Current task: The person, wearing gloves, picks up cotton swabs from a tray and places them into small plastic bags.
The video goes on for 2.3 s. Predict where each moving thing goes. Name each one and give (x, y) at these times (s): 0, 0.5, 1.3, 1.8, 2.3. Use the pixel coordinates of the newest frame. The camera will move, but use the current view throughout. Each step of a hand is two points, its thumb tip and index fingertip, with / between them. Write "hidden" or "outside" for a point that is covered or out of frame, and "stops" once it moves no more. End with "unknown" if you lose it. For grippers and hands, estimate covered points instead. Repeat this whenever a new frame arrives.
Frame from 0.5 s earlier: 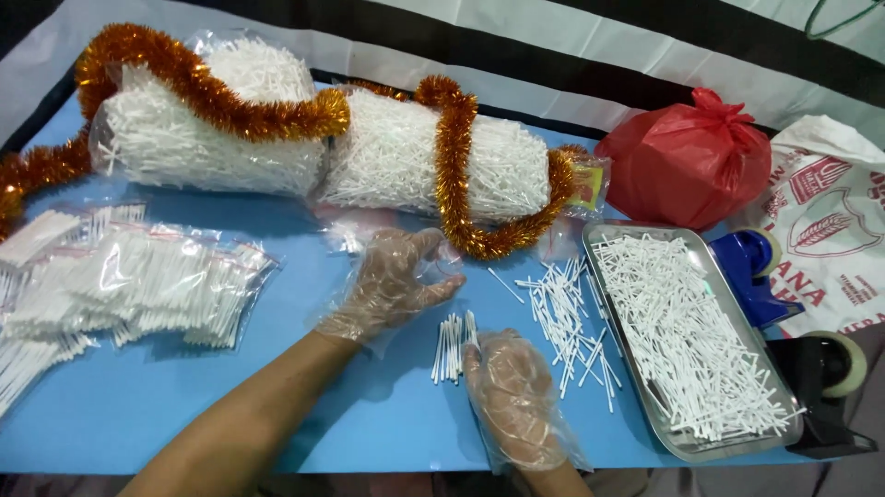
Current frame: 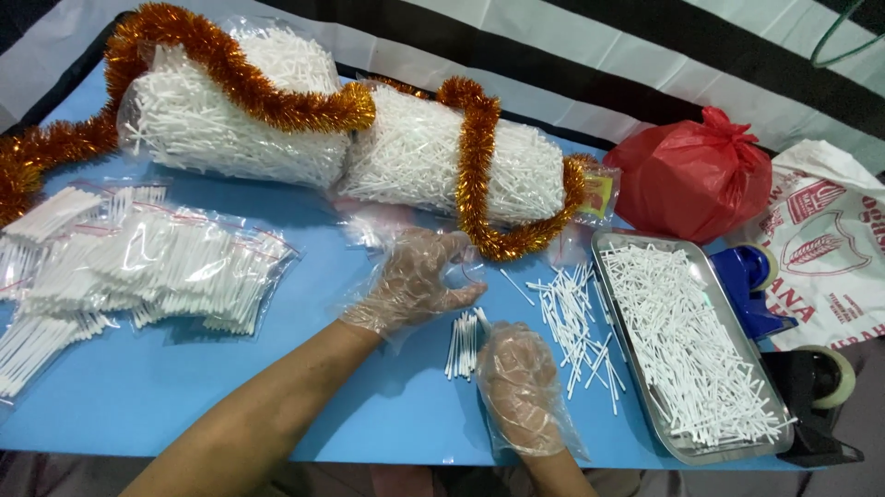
small bunch of white cotton swabs: (483, 322) (512, 290) (490, 265) (480, 266) (482, 269)
left hand: (483, 283)/(460, 261) (478, 292)/(469, 254) (488, 287)/(475, 264) (490, 282)/(478, 257) (494, 283)/(481, 246)
right hand: (487, 334)/(489, 337) (515, 310)/(508, 320) (482, 264)/(478, 259) (513, 261)/(510, 237) (511, 259)/(500, 237)

